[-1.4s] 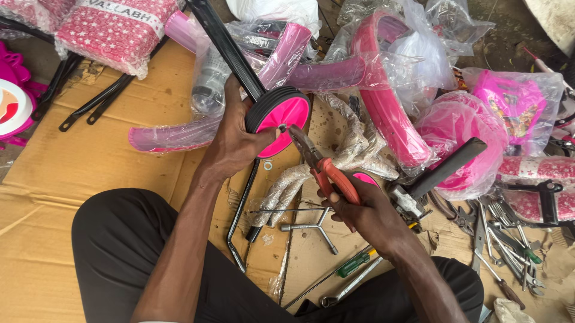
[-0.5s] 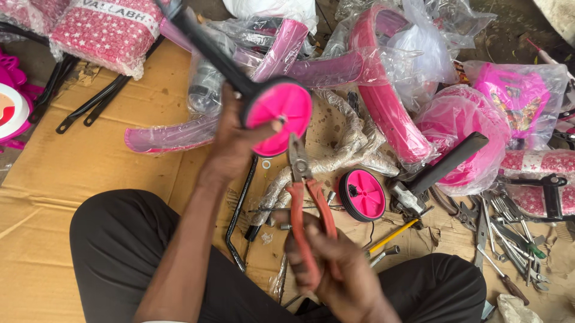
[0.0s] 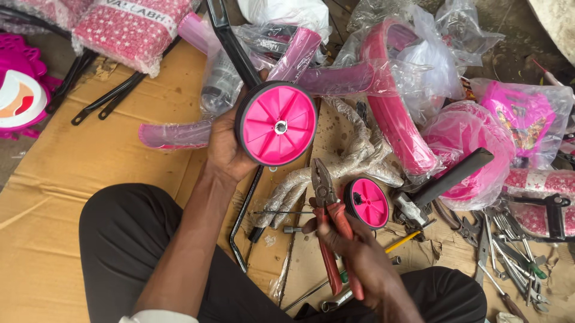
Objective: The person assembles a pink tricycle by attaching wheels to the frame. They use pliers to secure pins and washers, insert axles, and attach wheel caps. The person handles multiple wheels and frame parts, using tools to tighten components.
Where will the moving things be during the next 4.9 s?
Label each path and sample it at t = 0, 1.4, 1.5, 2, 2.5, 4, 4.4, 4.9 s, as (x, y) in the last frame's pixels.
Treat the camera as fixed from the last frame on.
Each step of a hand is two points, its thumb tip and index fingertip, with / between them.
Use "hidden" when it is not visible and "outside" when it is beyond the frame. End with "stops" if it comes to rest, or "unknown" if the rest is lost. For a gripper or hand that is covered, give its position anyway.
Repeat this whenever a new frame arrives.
pink training wheel on black bracket: (278, 124) (282, 143) (284, 138) (287, 125) (289, 108) (282, 99) (273, 102) (282, 101)
red-handled pliers: (331, 215) (317, 201) (319, 195) (316, 180) (313, 173) (292, 181) (323, 206) (299, 226)
left hand: (248, 96)/(265, 76) (278, 110)/(284, 78) (281, 106)/(285, 71) (283, 94)/(283, 66) (269, 78)/(271, 63) (250, 70)/(259, 71) (227, 58)/(250, 67) (261, 76)/(276, 79)
right hand: (322, 227)/(314, 219) (325, 199)/(299, 195) (327, 192)/(301, 193) (315, 187)/(304, 182) (328, 160)/(290, 168) (294, 181)/(277, 174) (313, 221)/(322, 187) (353, 197)/(349, 186)

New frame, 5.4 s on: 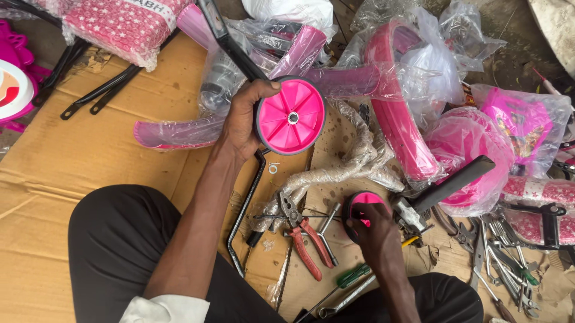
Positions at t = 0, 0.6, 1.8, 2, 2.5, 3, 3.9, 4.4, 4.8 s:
pink training wheel on black bracket: (290, 116) (291, 122) stops
small black wheel cap: hidden hidden (348, 158) (322, 129) (305, 125) (303, 124) (302, 127) stops
left hand: (272, 84)/(273, 85) (273, 92)/(276, 93) (288, 94)/(281, 92) (289, 96)/(280, 92) (291, 92)/(278, 80) (291, 91)/(276, 76) (296, 88)/(272, 72) (297, 91)/(273, 74) (293, 92)/(286, 83)
right hand: (351, 221)/(355, 208) (357, 222)/(351, 209) (346, 167)/(350, 153) (314, 140)/(325, 125) (304, 138)/(311, 119) (305, 135)/(306, 115) (301, 139)/(302, 119) stops

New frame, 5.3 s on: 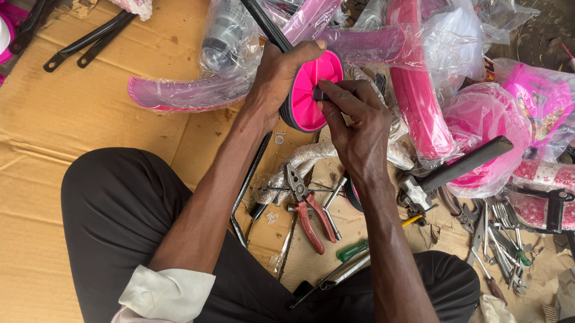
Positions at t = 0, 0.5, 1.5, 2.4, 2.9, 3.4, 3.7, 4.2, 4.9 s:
pink training wheel on black bracket: (312, 90) (325, 88) (347, 65) (344, 64) (343, 70) (347, 77) (349, 80) (327, 72) (327, 81)
small black wheel cap: (320, 93) (329, 92) (349, 79) (345, 79) (341, 86) (335, 83) (332, 81) (327, 79) (324, 82)
left hand: (319, 49)/(316, 43) (330, 47)/(322, 37) (343, 44)/(306, 6) (344, 46)/(310, 13) (347, 54)/(314, 15) (359, 83)/(320, 24) (365, 103)/(323, 28) (340, 89)/(306, 37) (322, 78)/(317, 60)
right hand: (322, 104)/(322, 81) (328, 98)/(333, 81) (348, 93)/(360, 73) (344, 95)/(354, 74) (340, 100)/(351, 84) (341, 102)/(368, 39) (348, 104)/(367, 45) (327, 89)/(340, 41) (323, 88)/(337, 51)

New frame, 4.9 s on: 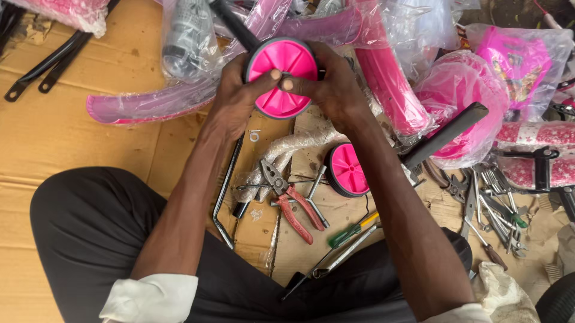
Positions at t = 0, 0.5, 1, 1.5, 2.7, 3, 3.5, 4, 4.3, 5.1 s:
pink training wheel on black bracket: (282, 78) (279, 65) (276, 61) (281, 60) (278, 64) (220, 54) outside outside stops
red-handled pliers: (287, 196) (285, 203) (353, 160) (312, 124) (301, 113) (328, 136) (350, 134) (335, 195) (310, 225) (310, 225)
small black wheel cap: (284, 80) (283, 66) (281, 61) (288, 60) (235, 59) (222, 59) outside hidden hidden hidden
pink training wheel with black tyre: (349, 170) (349, 170) (349, 170) (349, 170) (349, 170) (349, 170) (349, 170) (349, 170) (349, 170) (388, 137)
bent black metal bracket: (227, 183) (227, 183) (227, 183) (227, 183) (227, 183) (227, 183) (227, 183) (227, 183) (227, 183) (242, 136)
left hand: (280, 76)/(276, 59) (273, 61)/(272, 56) (271, 53)/(273, 51) (278, 51)/(266, 44) (267, 52)/(248, 25) (199, 37)/(196, 15) outside (21, 144)/(7, 131) (117, 130)/(107, 115) (257, 110)/(251, 101)
right hand: (281, 85)/(292, 47) (288, 232)/(301, 199) (321, 195)/(342, 153) (322, 158)/(336, 127) (301, 150)/(325, 119) (304, 156)/(330, 135) (326, 159)/(347, 138) (331, 224)/(335, 179) (325, 242)/(328, 203) (428, 150)/(418, 138)

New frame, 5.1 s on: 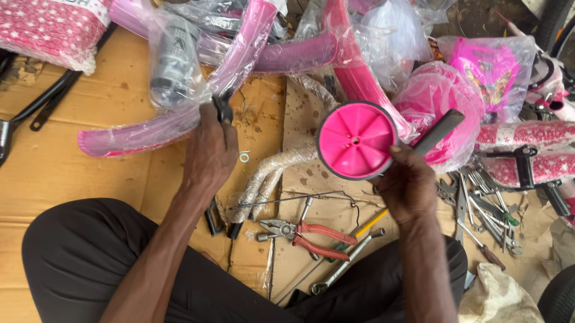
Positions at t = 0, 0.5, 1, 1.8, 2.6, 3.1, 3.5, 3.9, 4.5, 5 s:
pink training wheel with black tyre: (357, 141) (278, 96) (240, 79) (239, 37) (222, 50) (242, 54) (240, 55) (245, 64) (256, 74) (258, 80)
bent black metal bracket: (218, 153) (185, 169) (172, 156) (206, 132) (196, 147) hidden hidden hidden (178, 116) (179, 122)
small metal washer: (243, 158) (243, 158) (243, 158) hidden (286, 111) (251, 54) (250, 56) (257, 69) (269, 80) (270, 86)
left hand: (230, 126)/(225, 118) (241, 128)/(249, 107) (222, 116)/(235, 113) (240, 79)/(245, 68) (228, 76)/(232, 60) (255, 86)/(256, 71) (259, 92)/(257, 71) (271, 106)/(238, 55) (258, 98)/(258, 76) (260, 104)/(256, 73)
right hand: (396, 150)/(386, 139) (295, 117)/(294, 104) (238, 120)/(253, 79) (244, 159)/(240, 139) (286, 113)/(287, 108) (263, 55)/(260, 44) (269, 64)/(269, 49) (269, 57)/(277, 41) (275, 56)/(279, 48) (277, 71)/(279, 65)

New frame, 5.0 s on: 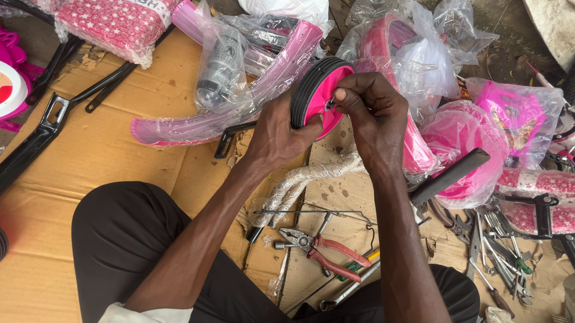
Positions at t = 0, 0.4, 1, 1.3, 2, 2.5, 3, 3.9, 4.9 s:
pink training wheel with black tyre: (323, 99) (317, 95) (280, 63) (260, 51) (267, 61) (244, 47) (180, 26) (230, 29) (297, 84)
bent black metal bracket: (247, 127) (245, 128) hidden hidden (245, 141) (230, 123) (200, 112) hidden hidden
small metal washer: (330, 105) (323, 101) (290, 65) (270, 51) (279, 60) (253, 48) (187, 24) (243, 33) (313, 91)
plastic-wrapped handlebar: (346, 164) (346, 164) (346, 164) (346, 164) (390, 124) (389, 136) stops
long plastic-wrapped pink mudguard: (244, 108) (244, 108) (244, 108) (244, 108) (244, 108) (244, 108) (262, 99) (310, 106) (315, 136)
left hand: (316, 120)/(316, 92) (313, 113)/(315, 92) (284, 67)/(272, 45) (260, 47)/(254, 46) (267, 53)/(256, 50) (241, 41)/(230, 34) (172, 19)/(165, 10) (225, 27)/(202, 16) (300, 85)/(300, 58)
right hand: (338, 93)/(341, 88) (332, 102)/(328, 89) (358, 130)/(355, 109) (356, 159)/(374, 163) (389, 109)/(377, 111) (369, 104)/(376, 86) (320, 100)/(315, 90) (342, 114)/(339, 111) (340, 276)/(335, 261)

